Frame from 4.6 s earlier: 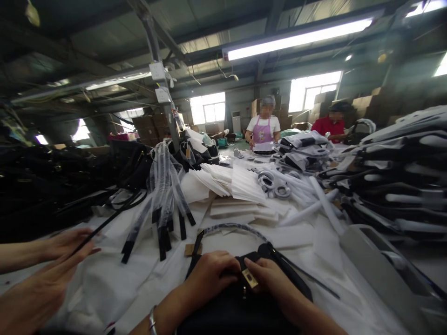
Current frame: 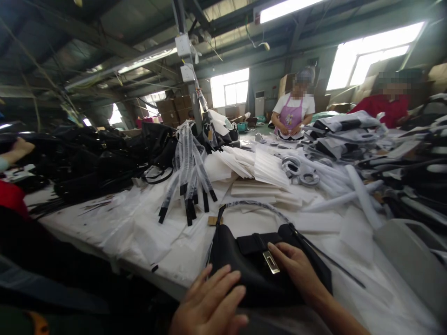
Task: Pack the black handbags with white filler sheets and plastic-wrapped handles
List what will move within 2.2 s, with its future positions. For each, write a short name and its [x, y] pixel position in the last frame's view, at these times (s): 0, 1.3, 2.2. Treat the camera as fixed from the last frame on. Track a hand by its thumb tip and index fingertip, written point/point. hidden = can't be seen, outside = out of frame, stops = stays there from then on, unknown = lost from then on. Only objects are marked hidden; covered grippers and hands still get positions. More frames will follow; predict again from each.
black handbag with gold clasp: [265, 270] [262, 264] [257, 265]
left hand: [236, 319]/[241, 297] [256, 294]/[265, 287] [248, 289]/[263, 285]
right hand: [268, 244]/[273, 262] [252, 214]/[249, 206] [263, 266]/[257, 261]

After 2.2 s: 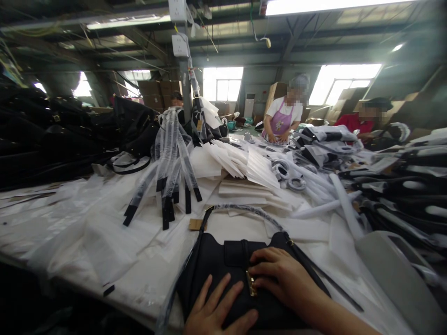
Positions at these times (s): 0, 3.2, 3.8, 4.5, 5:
thin translucent white sheet: hidden [230, 244] [239, 280] [246, 281] [247, 277]
left hand: [237, 316]/[256, 312] [237, 313]/[252, 304] unknown
right hand: [254, 283]/[248, 277] [269, 297]/[244, 266] [261, 284]/[263, 283] [253, 300]/[246, 259] [256, 290]/[249, 256]

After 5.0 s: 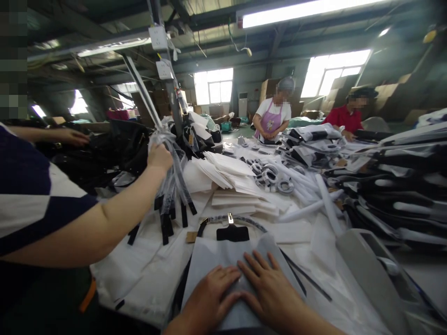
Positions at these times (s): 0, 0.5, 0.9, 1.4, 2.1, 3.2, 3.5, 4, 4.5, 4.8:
thin translucent white sheet: [234, 282] [237, 280] [237, 279] [237, 281] [236, 280] [235, 256] [234, 258] [231, 259] [232, 253] [234, 257]
left hand: [240, 294]/[245, 274] [235, 296]/[238, 276] [234, 295]/[239, 279] [235, 294]/[238, 281] [234, 299]/[239, 284] [222, 262]/[219, 250] [222, 268]/[217, 251] [220, 269]/[217, 251] [220, 245]/[220, 244] [220, 249]/[221, 239]
right hand: [241, 292]/[237, 263] [248, 297]/[239, 287] [247, 293]/[237, 287] [247, 296]/[239, 287] [248, 302]/[235, 280] [256, 264]/[251, 249] [255, 263]/[252, 249] unknown

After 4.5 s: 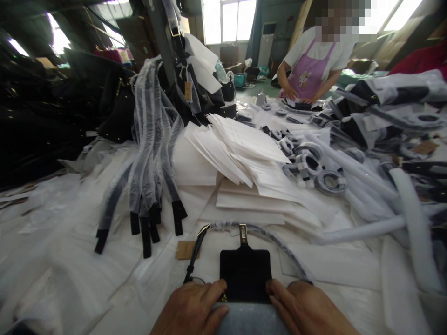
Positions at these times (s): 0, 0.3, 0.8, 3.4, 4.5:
thin translucent white sheet: [246, 320] [247, 316] [246, 316] [246, 315] [248, 329]
left hand: [226, 310]/[226, 289] [225, 301]/[227, 274] [219, 307]/[223, 287] [216, 304]/[225, 288] outside/[244, 325]
right hand: [278, 297]/[271, 299] [273, 292]/[272, 299] [278, 295]/[265, 286] [289, 295]/[268, 290] [275, 291]/[269, 296]

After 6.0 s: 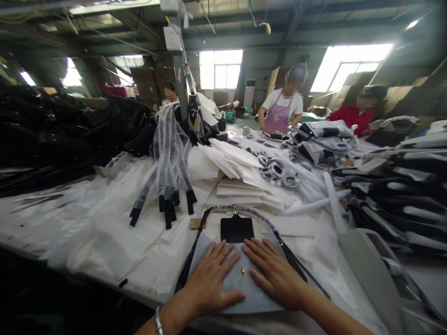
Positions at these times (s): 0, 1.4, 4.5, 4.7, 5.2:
white rectangular foam pad: [326, 239] [326, 239] [227, 285] [238, 255] [236, 271]
left hand: [243, 304]/[241, 256] [240, 297]/[240, 277] [234, 304]/[243, 282] [233, 306]/[251, 285] [236, 311]/[244, 290]
right hand: [253, 274]/[243, 250] [245, 282]/[239, 276] [262, 316]/[244, 273] [275, 273]/[251, 253] [273, 280]/[248, 271]

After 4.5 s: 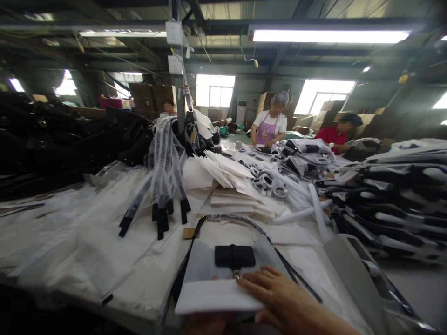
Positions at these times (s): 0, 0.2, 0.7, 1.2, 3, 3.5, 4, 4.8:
white rectangular foam pad: [220, 297] [231, 264] [230, 283] [230, 282] hidden hidden [241, 280] [238, 278]
white foam tube: [318, 210] [318, 210] [318, 210] [318, 210] [306, 190] [302, 231] [293, 310] [317, 295]
left hand: [227, 316]/[237, 290] [226, 318]/[244, 293] [229, 325]/[238, 301] unknown
right hand: [256, 319]/[238, 277] [267, 276]/[245, 257] [266, 286]/[242, 277] [262, 292]/[243, 281] [300, 188]/[297, 182] unknown

